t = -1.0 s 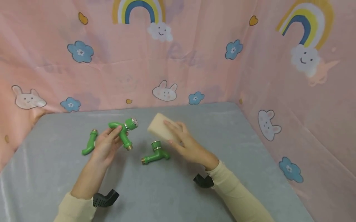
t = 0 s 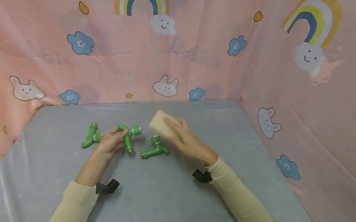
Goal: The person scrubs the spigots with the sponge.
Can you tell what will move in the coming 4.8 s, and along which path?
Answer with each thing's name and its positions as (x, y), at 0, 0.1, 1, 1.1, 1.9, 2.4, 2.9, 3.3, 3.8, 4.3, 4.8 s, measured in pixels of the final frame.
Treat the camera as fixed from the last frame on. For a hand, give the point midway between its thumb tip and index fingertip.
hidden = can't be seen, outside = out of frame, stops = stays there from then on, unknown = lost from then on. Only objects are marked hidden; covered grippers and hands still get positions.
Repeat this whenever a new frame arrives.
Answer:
beige sponge: (163, 125) (163, 126) (161, 128) (161, 127) (161, 130) (161, 129) (161, 128) (161, 127) (155, 125) (164, 120) (161, 120)
green spigot with silver cap: (92, 137) (92, 137) (92, 137) (92, 137) (94, 133) (97, 133) (99, 129) (99, 122) (133, 127) (142, 132) (143, 135)
left hand: (135, 129) (136, 130) (128, 128) (126, 128) (98, 129) (104, 132) (107, 129) (106, 122) (140, 129) (151, 135) (152, 135)
right hand: (172, 127) (171, 128) (170, 129) (170, 129) (170, 129) (172, 129) (172, 129) (171, 128) (165, 130) (173, 126) (175, 122)

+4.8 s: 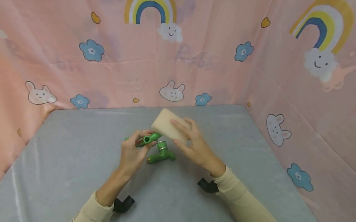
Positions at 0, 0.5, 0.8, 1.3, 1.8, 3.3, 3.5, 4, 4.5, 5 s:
beige sponge: (168, 125) (184, 117) (167, 126) (181, 114) (174, 121) (175, 124) (173, 121) (176, 123) (167, 131) (171, 126)
green spigot with silver cap: (150, 139) (150, 133) (151, 137) (151, 133) (147, 132) (156, 140) (156, 139) (153, 139) (146, 138) (151, 135)
left hand: (159, 139) (153, 136) (152, 133) (152, 132) (150, 128) (161, 137) (161, 136) (160, 139) (158, 137) (156, 135)
right hand: (182, 127) (190, 120) (177, 131) (190, 120) (185, 125) (183, 129) (182, 128) (185, 127) (177, 135) (182, 129)

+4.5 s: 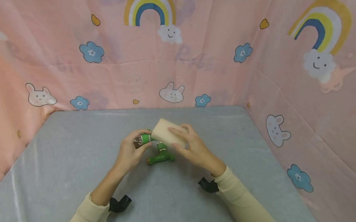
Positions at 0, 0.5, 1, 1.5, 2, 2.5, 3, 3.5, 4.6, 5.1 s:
beige sponge: (166, 133) (171, 127) (167, 131) (176, 122) (179, 126) (170, 129) (175, 129) (177, 125) (171, 123) (172, 123)
green spigot with silver cap: (146, 139) (151, 136) (152, 139) (153, 137) (155, 139) (160, 146) (159, 143) (160, 142) (153, 138) (155, 139)
left hand: (157, 138) (156, 136) (155, 135) (158, 135) (161, 140) (166, 146) (162, 142) (160, 140) (155, 131) (160, 134)
right hand: (177, 136) (181, 130) (176, 134) (183, 128) (186, 128) (182, 129) (186, 128) (188, 124) (182, 128) (181, 130)

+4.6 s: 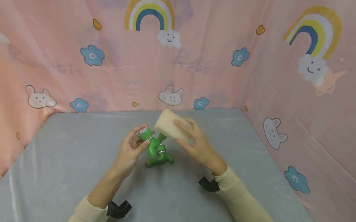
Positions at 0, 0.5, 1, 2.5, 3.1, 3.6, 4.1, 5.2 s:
beige sponge: (170, 125) (171, 125) (160, 136) (167, 129) (155, 140) (167, 128) (160, 136) (164, 133)
green spigot with silver cap: (152, 140) (154, 140) (150, 149) (152, 139) (147, 138) (143, 136) (141, 139) (146, 143)
left hand: (154, 133) (159, 136) (163, 143) (161, 140) (157, 143) (156, 136) (157, 139) (157, 142)
right hand: (181, 130) (180, 131) (170, 140) (177, 133) (166, 144) (177, 133) (171, 139) (173, 137)

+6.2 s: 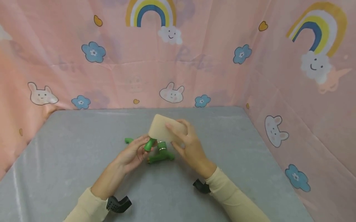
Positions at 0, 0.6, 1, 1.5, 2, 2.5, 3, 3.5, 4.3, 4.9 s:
beige sponge: (164, 129) (159, 133) (171, 126) (165, 132) (176, 122) (168, 130) (164, 130) (173, 125) (172, 122) (169, 127)
green spigot with silver cap: (150, 144) (148, 148) (150, 143) (148, 145) (150, 138) (147, 138) (145, 136) (146, 135) stops
left hand: (158, 136) (158, 138) (160, 140) (157, 144) (157, 142) (155, 140) (156, 138) (155, 137) (152, 134) (151, 133)
right hand: (175, 134) (171, 137) (181, 131) (178, 136) (186, 128) (179, 133) (177, 133) (183, 129) (182, 128) (179, 131)

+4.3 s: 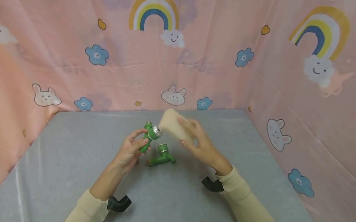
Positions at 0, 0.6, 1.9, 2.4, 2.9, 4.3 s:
beige sponge: (174, 125) (171, 130) (162, 132) (171, 129) (178, 125) (184, 128)
green spigot with silver cap: (150, 135) (149, 135) (146, 138) (146, 134) (135, 130) (115, 133)
left hand: (154, 136) (153, 135) (153, 134) (150, 133) (142, 130) (124, 132)
right hand: (184, 131) (181, 134) (175, 137) (182, 133) (187, 128) (191, 129)

